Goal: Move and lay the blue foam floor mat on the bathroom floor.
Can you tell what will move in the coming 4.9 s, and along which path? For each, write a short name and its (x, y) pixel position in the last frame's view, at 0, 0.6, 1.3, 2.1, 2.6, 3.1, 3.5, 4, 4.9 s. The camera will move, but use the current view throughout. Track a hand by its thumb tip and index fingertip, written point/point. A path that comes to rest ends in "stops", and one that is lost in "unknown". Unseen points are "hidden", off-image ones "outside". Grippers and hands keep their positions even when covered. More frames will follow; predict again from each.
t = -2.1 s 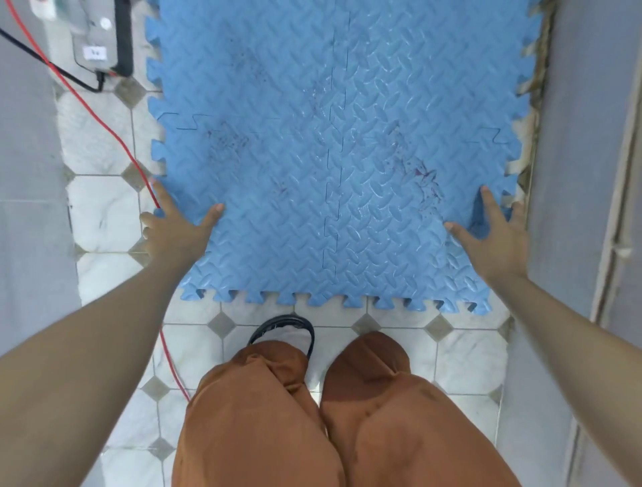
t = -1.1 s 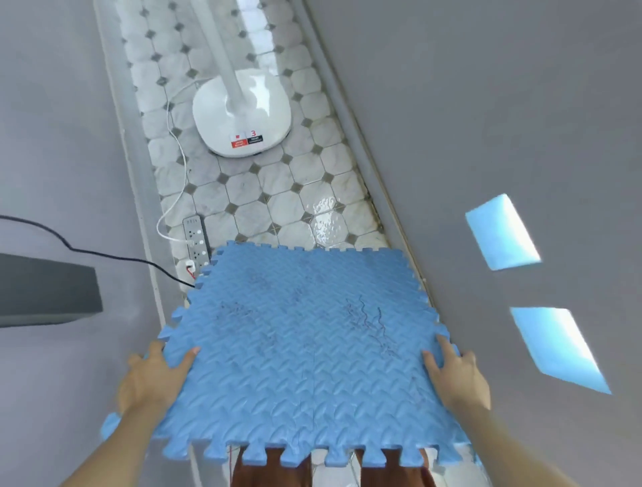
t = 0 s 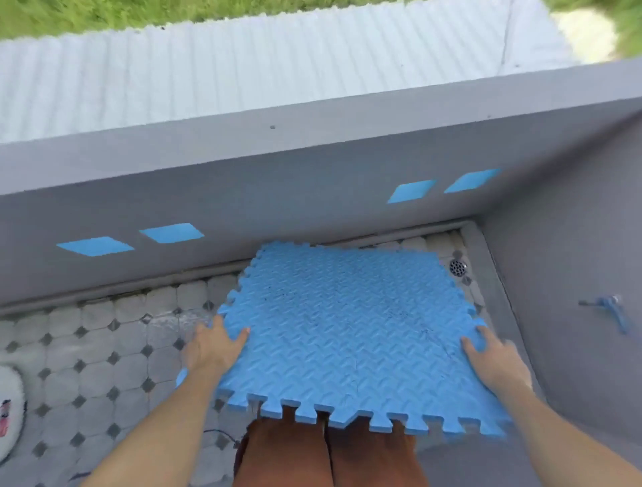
blue foam floor mat: (351, 316) (436, 351) (421, 318) stops
left hand: (247, 327)/(218, 317) (406, 294)/(388, 268) (401, 280)/(398, 260) (408, 294)/(418, 278) outside outside outside outside outside
right hand: (466, 336)/(480, 326) (553, 452)/(567, 462) (444, 389)/(456, 403) (432, 376)/(454, 388) outside outside outside outside outside

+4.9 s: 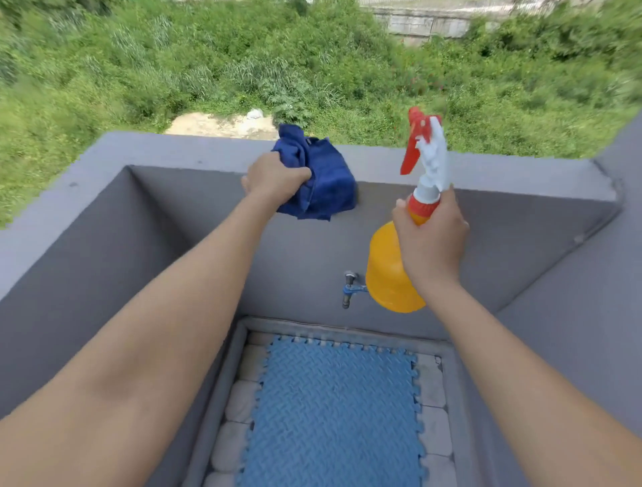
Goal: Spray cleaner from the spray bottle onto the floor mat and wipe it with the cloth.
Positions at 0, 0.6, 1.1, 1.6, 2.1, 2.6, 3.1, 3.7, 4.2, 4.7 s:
dark blue cloth: (313, 179) (269, 436) (263, 476) (264, 471) (264, 473) (261, 472) (264, 472) (263, 473) (259, 465) (258, 464)
orange spray bottle: (403, 256) (361, 470) (347, 483) outside outside outside outside outside outside outside
left hand: (310, 170)/(296, 170) (266, 422)/(271, 415) (256, 477)/(251, 464) (280, 481)/(274, 460) (280, 481)/(270, 457) (279, 481)/(268, 455) (281, 480)/(267, 458) (279, 479)/(270, 454) (273, 466)/(266, 442) (274, 469)/(265, 445)
right hand: (401, 199)/(416, 196) (351, 428)/(358, 428) (328, 445)/(330, 427) (313, 433)/(317, 439) (301, 445)/(310, 456) (347, 448)/(350, 459) (378, 448)/(379, 454) outside outside outside

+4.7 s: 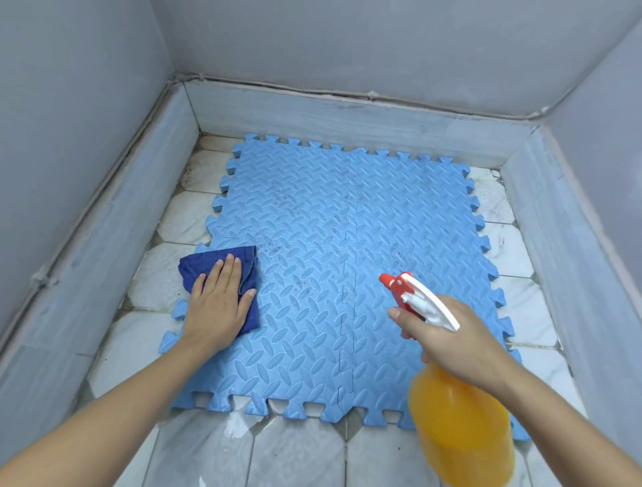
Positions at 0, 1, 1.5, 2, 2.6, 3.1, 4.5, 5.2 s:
dark blue cloth: (221, 284) (219, 281) (220, 283) (219, 276) (396, 273) (432, 316) (249, 230) (268, 324)
orange spray bottle: (456, 407) outside outside (633, 465) (637, 455) (639, 455) hidden hidden
left hand: (251, 289)/(233, 264) (254, 298)/(230, 269) (253, 304)/(229, 272) (230, 313)/(225, 282) (381, 285)/(396, 247) (445, 348)/(456, 318) (265, 245)/(261, 218) (287, 292)/(272, 257)
right hand: (389, 308)/(411, 326) (534, 381)/(539, 411) (562, 378)/(560, 386) outside outside (604, 459)/outside (375, 276)/(385, 253) (372, 289)/(383, 264)

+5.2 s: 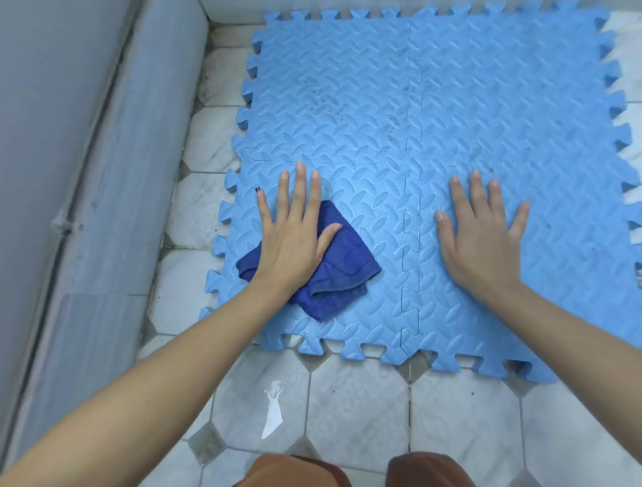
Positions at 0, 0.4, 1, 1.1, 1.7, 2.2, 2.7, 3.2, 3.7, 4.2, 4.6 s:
dark blue cloth: (316, 261) (357, 287) (282, 245) (313, 245) (297, 159) (295, 103) (318, 83) (283, 63) (367, 166) (392, 150) (386, 64)
left hand: (335, 223)/(313, 180) (396, 333)/(403, 287) (319, 282)/(331, 248) (349, 280)/(368, 249) (331, 180)/(340, 149) (340, 113)/(330, 81) (348, 85)/(348, 60) (315, 57)/(306, 39) (405, 198)/(419, 174) (417, 196)/(435, 175) (427, 61)/(426, 34)
right hand: (445, 214)/(460, 180) (443, 214)/(459, 181) (427, 188)/(439, 154) (423, 154)/(434, 126) (436, 149)/(442, 131) (437, 147)/(441, 130) (437, 150)/(441, 133) (440, 150)/(440, 132) (491, 162)/(484, 137) (491, 169)/(493, 145) (492, 167)/(492, 146)

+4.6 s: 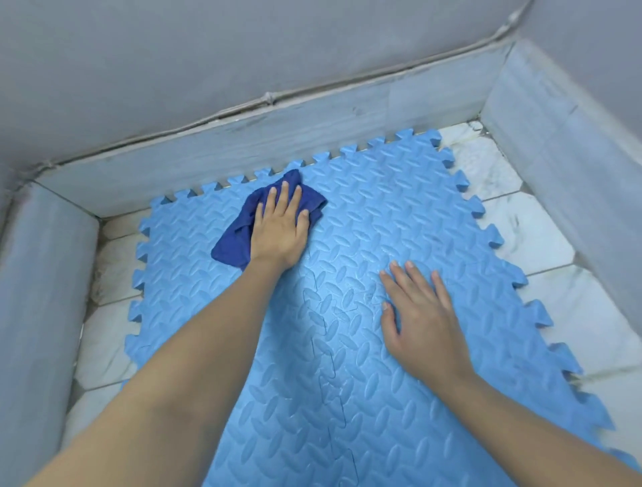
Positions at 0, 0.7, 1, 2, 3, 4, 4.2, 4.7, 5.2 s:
dark blue cloth: (269, 221) (331, 205) (395, 218) (403, 362) (397, 268) (279, 355) (207, 292) (251, 317) (201, 301)
left hand: (304, 210)/(297, 187) (361, 192)/(349, 169) (446, 236)/(444, 205) (457, 416)/(462, 372) (435, 265)/(429, 233) (306, 418)/(313, 368) (248, 294)/(229, 264) (308, 350)/(305, 306) (252, 317)/(238, 281)
right hand: (390, 304)/(386, 275) (468, 331)/(480, 302) (474, 323)/(483, 299) (516, 372)/(504, 332) outside/(591, 447) (435, 361)/(443, 322) (436, 358)/(445, 319) (380, 332)/(382, 291) (369, 334)/(376, 287)

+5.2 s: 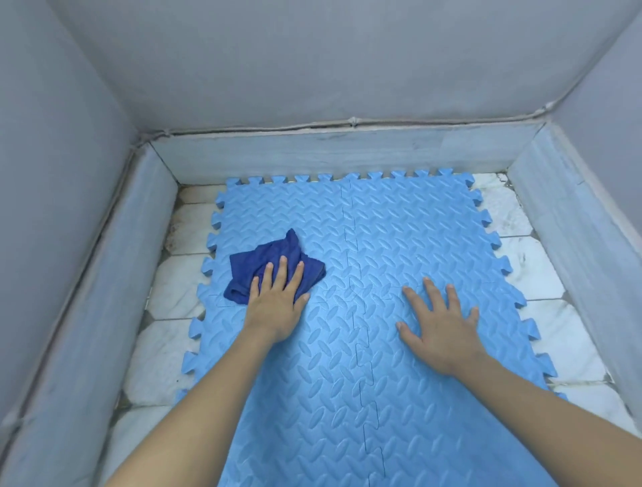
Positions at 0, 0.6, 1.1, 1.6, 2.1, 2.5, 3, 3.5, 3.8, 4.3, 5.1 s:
dark blue cloth: (275, 269) (302, 276) (309, 272) (310, 276) (304, 253) (304, 253) (304, 253) (304, 253) (304, 253) (304, 253) (258, 207)
left hand: (306, 291)/(297, 261) (298, 282)/(320, 235) (325, 289)/(315, 260) (322, 273)/(309, 235) outside outside outside outside (288, 4)/outside (276, 43)/outside (275, 204)/(262, 189)
right hand: (400, 321)/(408, 287) (403, 326)/(408, 287) (400, 327)/(407, 284) (400, 291)/(411, 253) outside outside outside outside outside outside (425, 258)/(443, 238)

